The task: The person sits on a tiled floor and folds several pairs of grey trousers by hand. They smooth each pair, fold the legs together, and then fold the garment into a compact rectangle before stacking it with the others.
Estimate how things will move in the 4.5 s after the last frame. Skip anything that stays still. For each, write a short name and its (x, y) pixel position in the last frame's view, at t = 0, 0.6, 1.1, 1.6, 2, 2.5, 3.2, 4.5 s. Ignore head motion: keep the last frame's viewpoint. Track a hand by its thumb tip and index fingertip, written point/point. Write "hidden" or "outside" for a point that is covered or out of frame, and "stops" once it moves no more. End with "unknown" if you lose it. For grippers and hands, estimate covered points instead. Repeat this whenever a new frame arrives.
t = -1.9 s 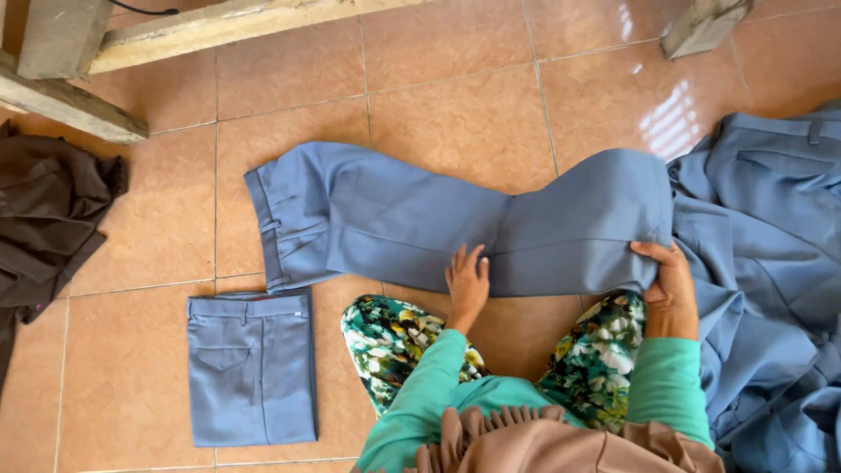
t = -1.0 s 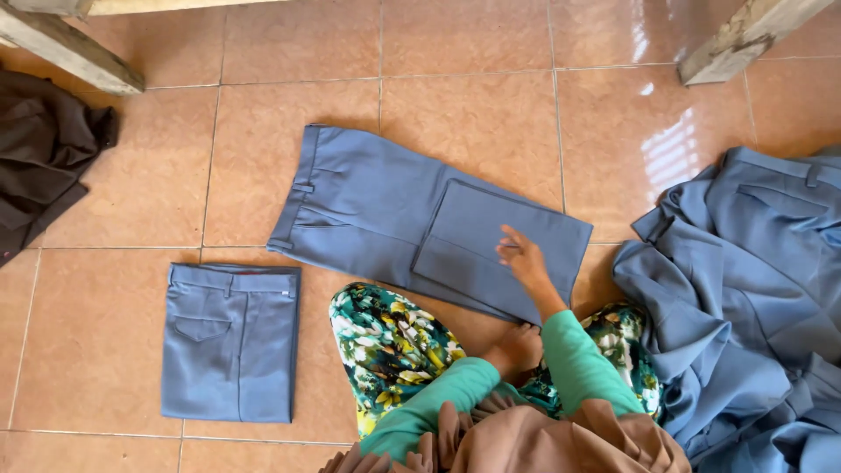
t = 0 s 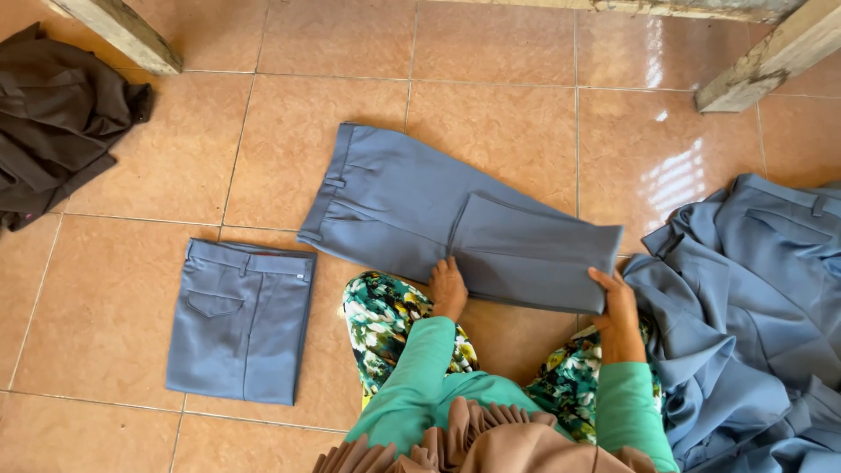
grey trousers: (453, 230) (501, 224) (482, 224) (489, 233) (433, 227) (492, 223) (455, 249) (231, 327)
left hand: (460, 286)/(451, 260) (430, 231)/(445, 234) (418, 253)/(389, 238) (454, 257)/(440, 266) (464, 218)/(444, 208) (490, 280)/(470, 299) (436, 289)/(423, 279) (225, 398)/(198, 410)
right hand: (587, 267)/(601, 255) (477, 233)/(489, 205) (495, 308)/(507, 273) (515, 307)/(530, 269) (482, 289)/(478, 297) (506, 280)/(501, 286) (520, 230)/(531, 234) (317, 266)/(322, 250)

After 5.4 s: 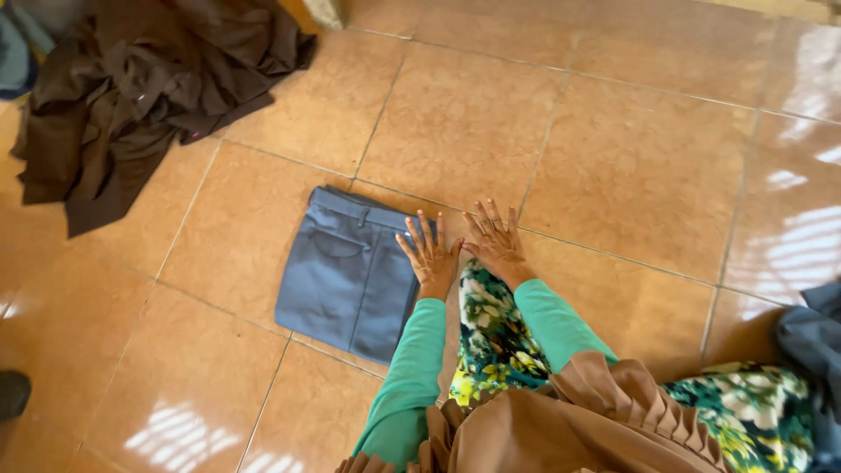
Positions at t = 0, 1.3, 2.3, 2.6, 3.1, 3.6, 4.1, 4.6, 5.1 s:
left hand: (462, 240)/(439, 212) outside outside outside outside (825, 366)/outside outside (751, 376)/(741, 337) (664, 292)/(659, 287)
right hand: (463, 244)/(465, 213) outside outside outside outside outside outside outside (786, 350)/(795, 329)

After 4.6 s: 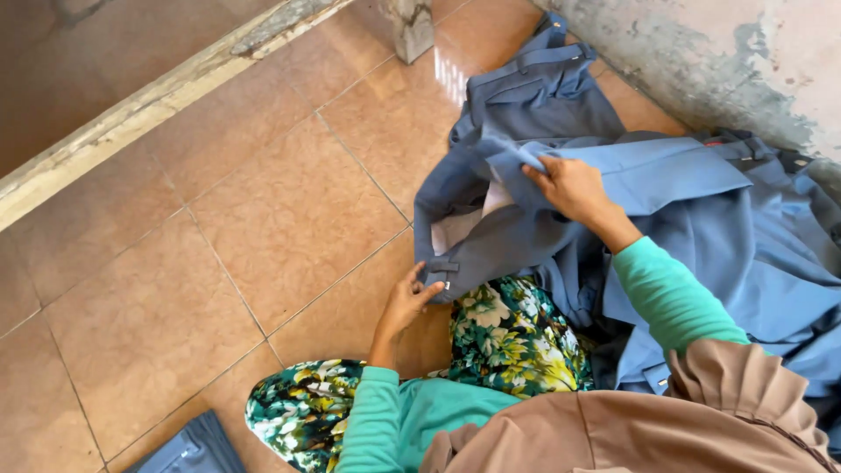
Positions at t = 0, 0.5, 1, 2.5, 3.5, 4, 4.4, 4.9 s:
grey trousers: (578, 204) (524, 212) (518, 215) (390, 245) (304, 292) (299, 303) (269, 289) (288, 287)
left hand: (439, 286)/(423, 264) (366, 286)/(359, 288) (382, 284)/(362, 288) (316, 314)/(357, 311) (255, 348)/(261, 372) (237, 317)/(244, 328) (125, 297)/(154, 306) (193, 349)/(198, 366)
right hand: (523, 168)/(543, 181) (417, 264)/(407, 248) (410, 301)/(391, 296) (359, 287)/(364, 288) (364, 297)/(364, 299) (390, 321)/(390, 324) (366, 217)/(361, 212) (408, 267)/(403, 271)

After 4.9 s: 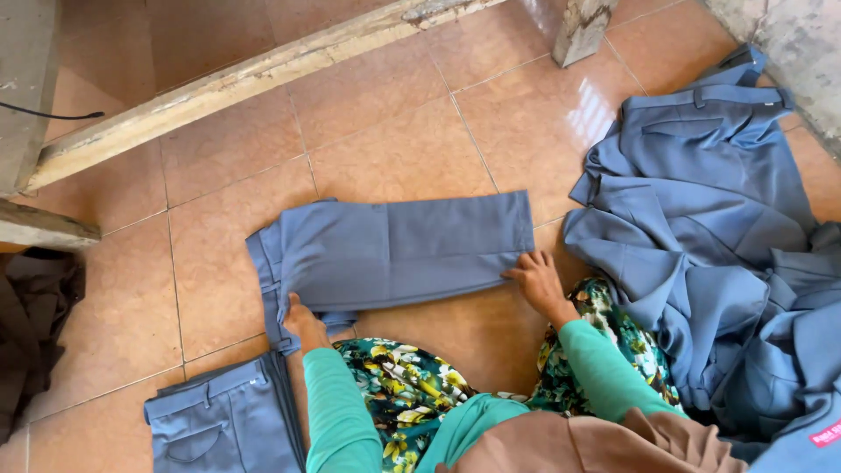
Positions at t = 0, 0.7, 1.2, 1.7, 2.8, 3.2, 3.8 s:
grey trousers: (392, 256) (398, 263) (396, 265) (396, 264) (396, 266) (440, 262) (416, 262)
left hand: (290, 286)/(288, 302) (430, 306)/(417, 300) (406, 285)/(419, 294) (370, 294)/(369, 305) (393, 302)/(384, 289) (483, 292)/(473, 278) (408, 275)/(427, 275)
right hand: (514, 273)/(507, 275) (529, 276)/(540, 255) (509, 224)/(514, 217) (527, 274)/(532, 264) (511, 273)/(531, 251) (585, 231)/(585, 201) (450, 254)/(454, 225)

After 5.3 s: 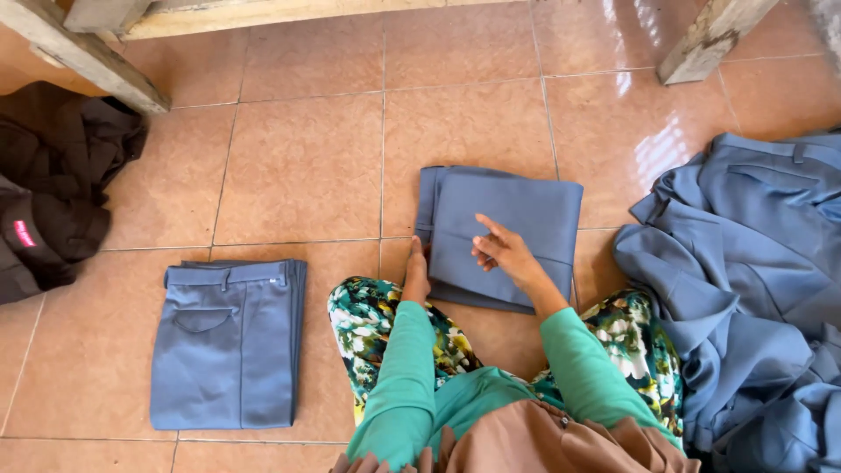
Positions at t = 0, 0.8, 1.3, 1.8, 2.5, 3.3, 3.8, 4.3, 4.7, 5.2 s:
grey trousers: (499, 236) (489, 238) (491, 245) (446, 250) (499, 225) (495, 245) (241, 273) (222, 350) (226, 349) (229, 345)
left hand: (417, 228)/(420, 247) (435, 274)/(409, 265) (442, 272)/(434, 273) (404, 249)/(414, 245) (494, 284)/(476, 302) (468, 280)/(455, 267) (225, 350)/(203, 340) (218, 419)/(208, 420) (237, 425)/(214, 444) (244, 412)/(204, 432)
right hand: (474, 241)/(477, 218) (501, 314)/(522, 270) (509, 318)/(525, 270) (500, 311)/(487, 278) (507, 276)/(510, 278) (566, 228)/(570, 233) (295, 191)/(303, 172) (271, 283)/(281, 269) (273, 283)/(284, 269) (295, 282)/(276, 261)

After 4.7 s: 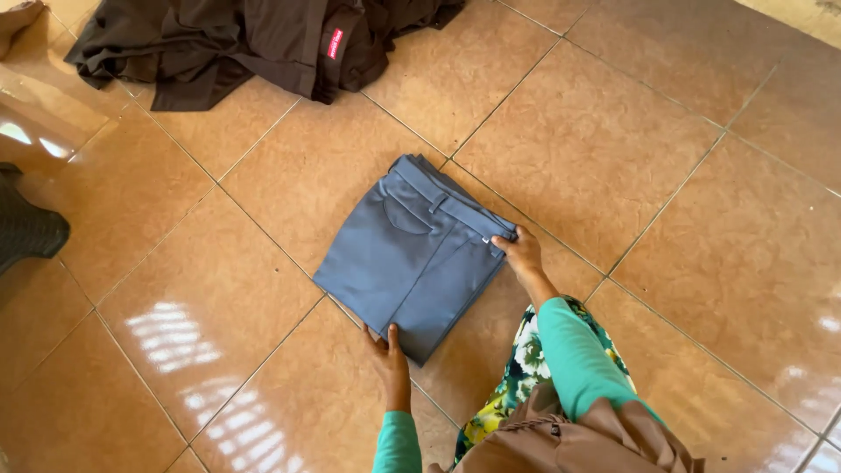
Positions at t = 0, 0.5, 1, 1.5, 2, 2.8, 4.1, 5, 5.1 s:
grey trousers: (415, 258) (420, 256) (429, 261) (432, 261) (432, 261) hidden hidden hidden hidden
left hand: (391, 328)/(362, 325) (398, 320)/(362, 310) (396, 308)/(357, 300) (569, 250)/(557, 223) (672, 299)/(661, 269) outside outside outside outside
right hand: (492, 235)/(505, 229) (509, 248)/(507, 219) (513, 247)/(520, 219) (618, 277)/(640, 260) (702, 326)/(727, 312) outside outside outside outside

